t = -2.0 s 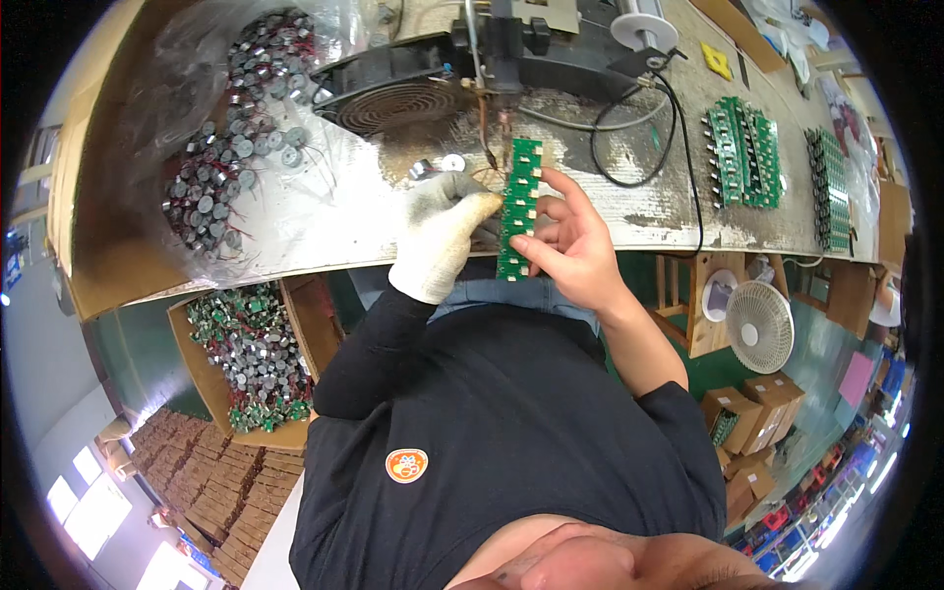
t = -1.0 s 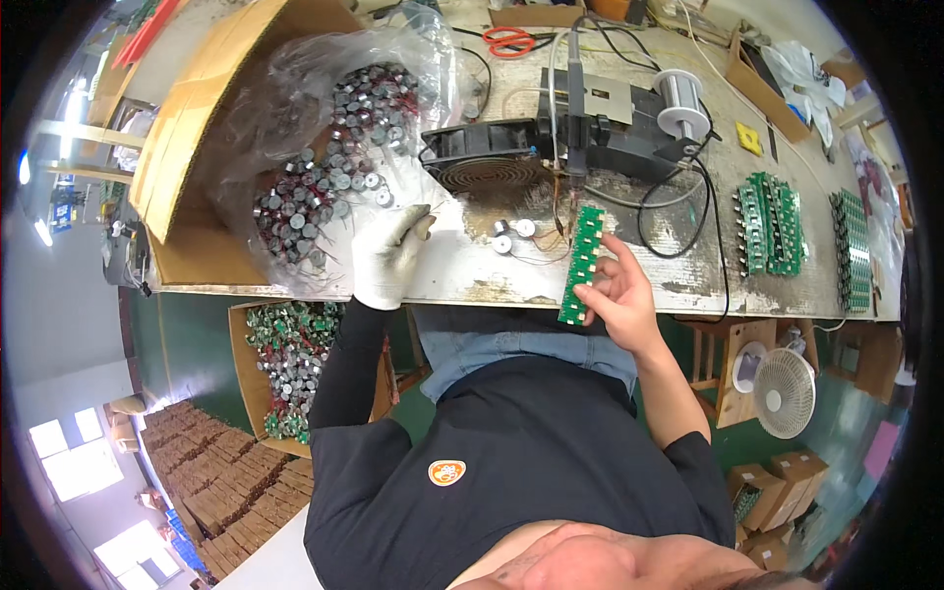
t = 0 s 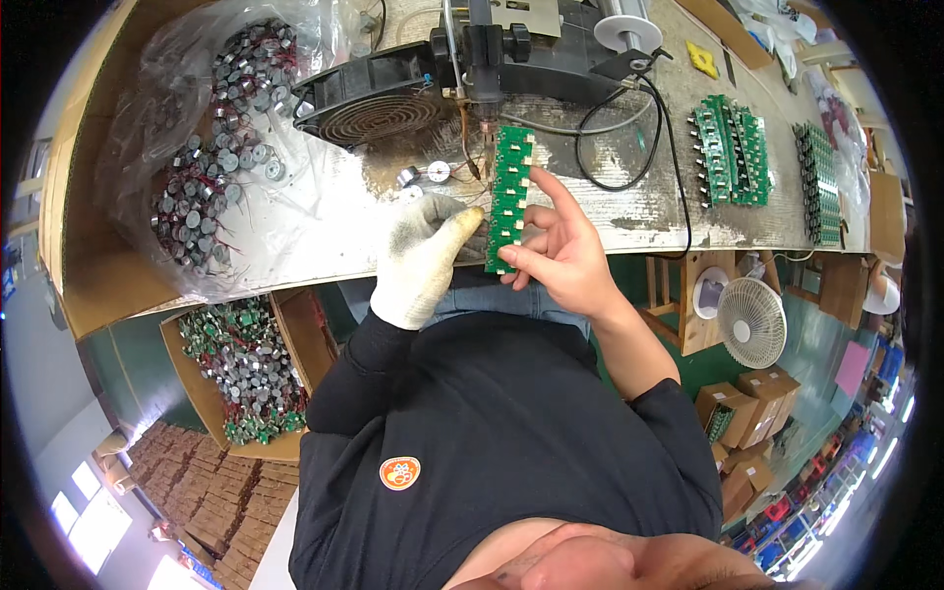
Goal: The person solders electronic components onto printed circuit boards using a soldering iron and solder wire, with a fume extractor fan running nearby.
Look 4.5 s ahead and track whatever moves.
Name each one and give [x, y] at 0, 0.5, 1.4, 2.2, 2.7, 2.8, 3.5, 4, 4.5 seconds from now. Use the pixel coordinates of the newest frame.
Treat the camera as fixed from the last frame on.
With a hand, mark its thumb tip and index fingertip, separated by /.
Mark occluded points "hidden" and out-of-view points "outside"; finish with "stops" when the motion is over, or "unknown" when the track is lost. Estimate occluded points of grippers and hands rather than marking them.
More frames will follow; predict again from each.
green circuit board strip: [509, 199] [509, 189] [507, 197] [517, 191] [518, 186] [516, 185] [516, 188] [507, 180] [509, 176]
left hand: [472, 214]/[477, 220] [465, 206]/[465, 209] [461, 202]/[469, 201] [396, 212]/[383, 203] [304, 159]/[277, 168] [299, 167]/[285, 176] [288, 196]/[292, 181] [442, 229]/[445, 223] [465, 211]/[473, 212]
right hand: [511, 255]/[530, 170] [505, 245]/[527, 159] [504, 249]/[526, 166] [512, 243]/[536, 167] [513, 235]/[536, 163] [514, 235]/[536, 162] [514, 238]/[534, 164] [507, 233]/[524, 159] [507, 230]/[523, 158]

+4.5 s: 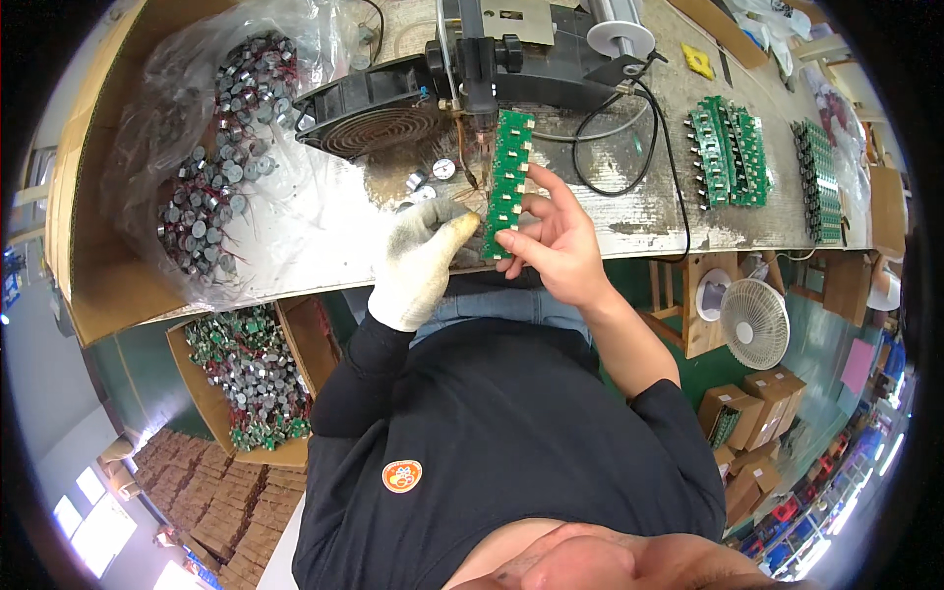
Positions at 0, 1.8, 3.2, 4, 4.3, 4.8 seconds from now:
green circuit board strip: [507, 184] [507, 186] [515, 183] [510, 181] [515, 175] [515, 162]
left hand: [465, 219]/[473, 220] [468, 217]/[475, 222] [287, 200]/[280, 202] [455, 226]/[450, 211] [471, 225]/[470, 220] [470, 215]/[473, 215]

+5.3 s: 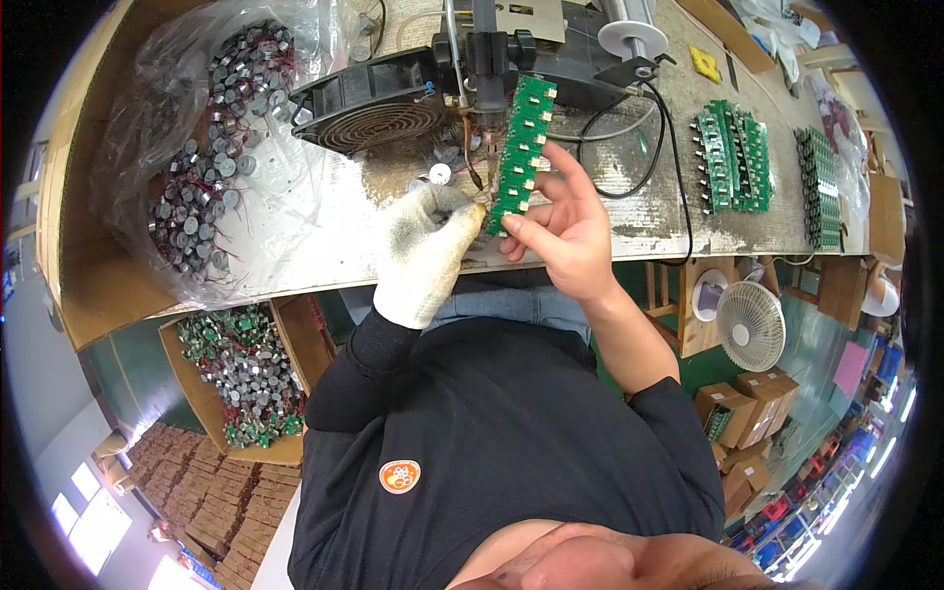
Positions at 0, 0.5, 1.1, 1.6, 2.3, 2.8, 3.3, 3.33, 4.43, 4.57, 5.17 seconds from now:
round silver component with wires: hidden hidden hidden hidden [255, 138] [290, 232] [368, 253] [375, 256] hidden hidden hidden
left hand: [472, 211]/[472, 210] [471, 219]/[469, 218] [480, 217]/[476, 219] [442, 224]/[434, 213] [274, 163]/[256, 172] [271, 211]/[264, 209] [354, 223]/[358, 210] [364, 224]/[366, 210] [474, 218]/[483, 221] stops

